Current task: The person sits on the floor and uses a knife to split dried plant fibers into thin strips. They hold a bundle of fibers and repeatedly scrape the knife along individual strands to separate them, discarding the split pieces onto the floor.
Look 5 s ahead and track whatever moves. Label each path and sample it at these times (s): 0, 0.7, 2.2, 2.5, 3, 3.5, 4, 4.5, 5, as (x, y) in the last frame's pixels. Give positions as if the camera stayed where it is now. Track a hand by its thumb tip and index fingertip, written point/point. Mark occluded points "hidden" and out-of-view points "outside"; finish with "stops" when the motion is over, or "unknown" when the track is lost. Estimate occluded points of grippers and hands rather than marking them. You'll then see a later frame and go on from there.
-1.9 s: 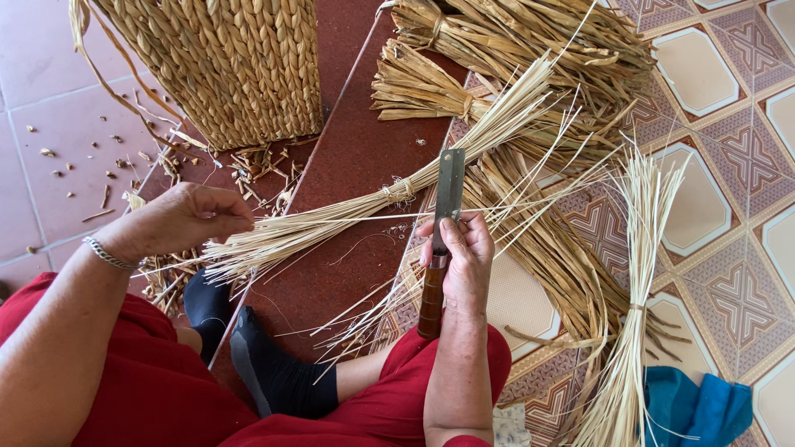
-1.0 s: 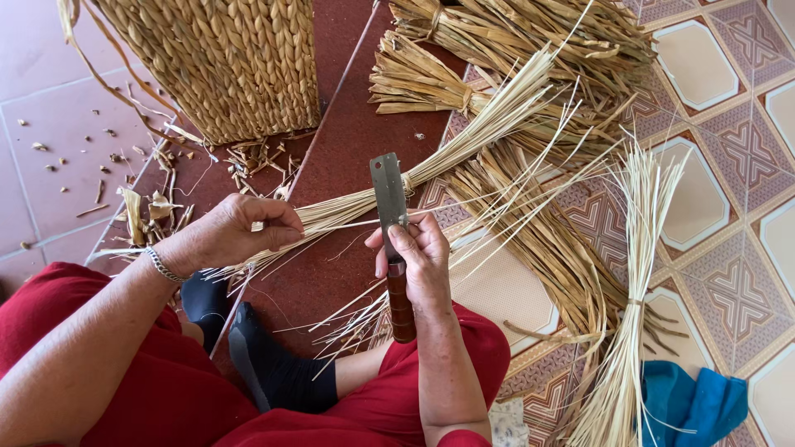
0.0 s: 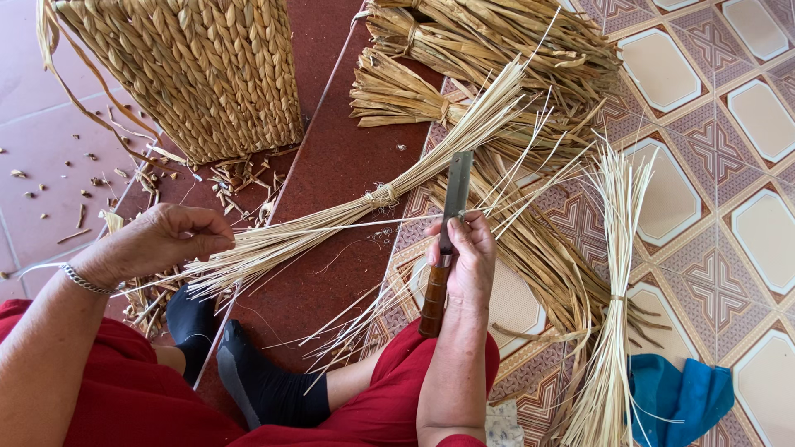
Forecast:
knife with wooden handle: (446, 245) (471, 243) (432, 246) (372, 268) (386, 262) (386, 261) (386, 259) (376, 264) (372, 266)
thin pale fiber strand: (323, 228) (326, 228) (357, 223) (338, 230) (353, 225) (354, 225) (359, 222) (354, 240) (341, 237)
left hand: (229, 247)/(232, 247) (229, 243)/(229, 244) (295, 245)/(307, 243) (315, 241)/(325, 239) (334, 244)/(332, 216) (333, 232)/(326, 229) (337, 245)/(340, 220) (344, 238)/(334, 237) (325, 206)/(320, 205)
right hand: (455, 220)/(454, 218) (482, 218)/(484, 214) (440, 220)/(437, 197) (366, 244)/(360, 221) (389, 232)/(380, 210) (387, 230)/(382, 212) (388, 231)/(381, 213) (376, 235)/(366, 226) (372, 241)/(357, 223)

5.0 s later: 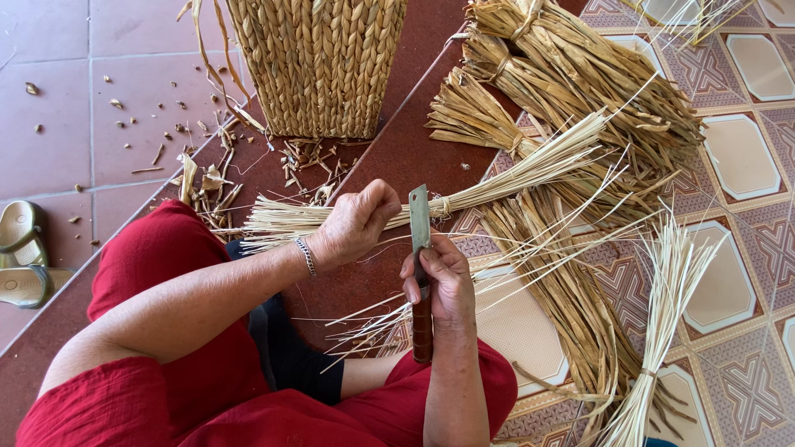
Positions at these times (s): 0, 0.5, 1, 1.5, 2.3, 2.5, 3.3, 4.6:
knife with wooden handle: (421, 274) (409, 283) (432, 277) (418, 278) (480, 275) (462, 272) (460, 275) (549, 308)
thin pale fiber strand: (400, 240) (380, 254) (408, 235) (391, 229) (413, 214) (409, 222) (407, 226) (428, 235)
left hand: (395, 208)/(390, 205) (394, 197)/(395, 205) (394, 226)/(397, 241) (385, 225)/(388, 218) (376, 223)/(378, 219) (369, 225)/(370, 220) (346, 232)/(348, 232) (336, 215)/(338, 212)
right hand: (427, 251)/(418, 230) (416, 269)/(402, 237) (433, 253)/(433, 222) (416, 256)/(449, 209) (496, 251)/(493, 214) (473, 246)/(477, 217) (474, 252)/(474, 225) (572, 291)/(586, 279)

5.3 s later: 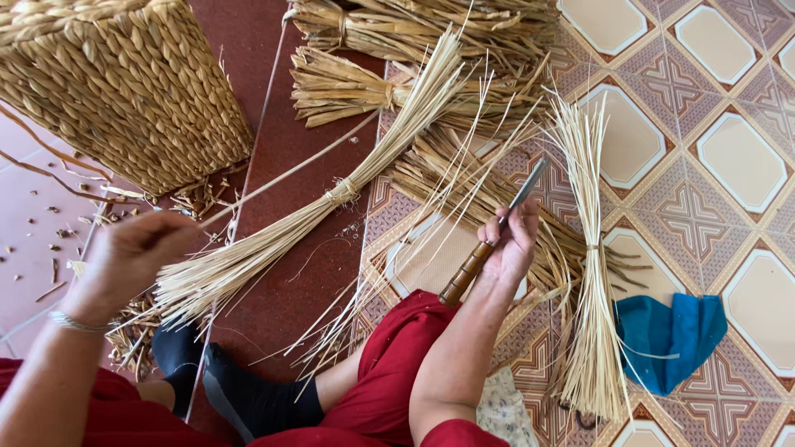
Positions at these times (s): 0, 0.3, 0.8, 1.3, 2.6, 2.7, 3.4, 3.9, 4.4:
knife with wooden handle: (494, 232) (518, 240) (524, 241) (484, 222) (465, 217) (465, 217) (458, 222) stops
thin pale fiber strand: (255, 194) (330, 209) (404, 237) hidden hidden hidden hidden hidden hidden
thin pale fiber strand: hidden hidden hidden hidden hidden hidden (247, 227) (243, 229) (211, 240)
left hand: (187, 241)/(193, 230) (316, 229)/(323, 217) (397, 255)/(383, 231) (353, 257)/(353, 248) (269, 260)/(270, 252) (268, 263)/(271, 248) (259, 245)/(258, 234) (245, 249)/(242, 249) (196, 259)/(190, 252)
right hand: (522, 212)/(523, 204) (554, 221)/(556, 207) (557, 225)/(557, 211) (506, 199)/(505, 182) (479, 189)/(477, 176) (479, 190)/(477, 178) (470, 191)/(467, 183) (463, 193)/(461, 185) (465, 194)/(461, 186)

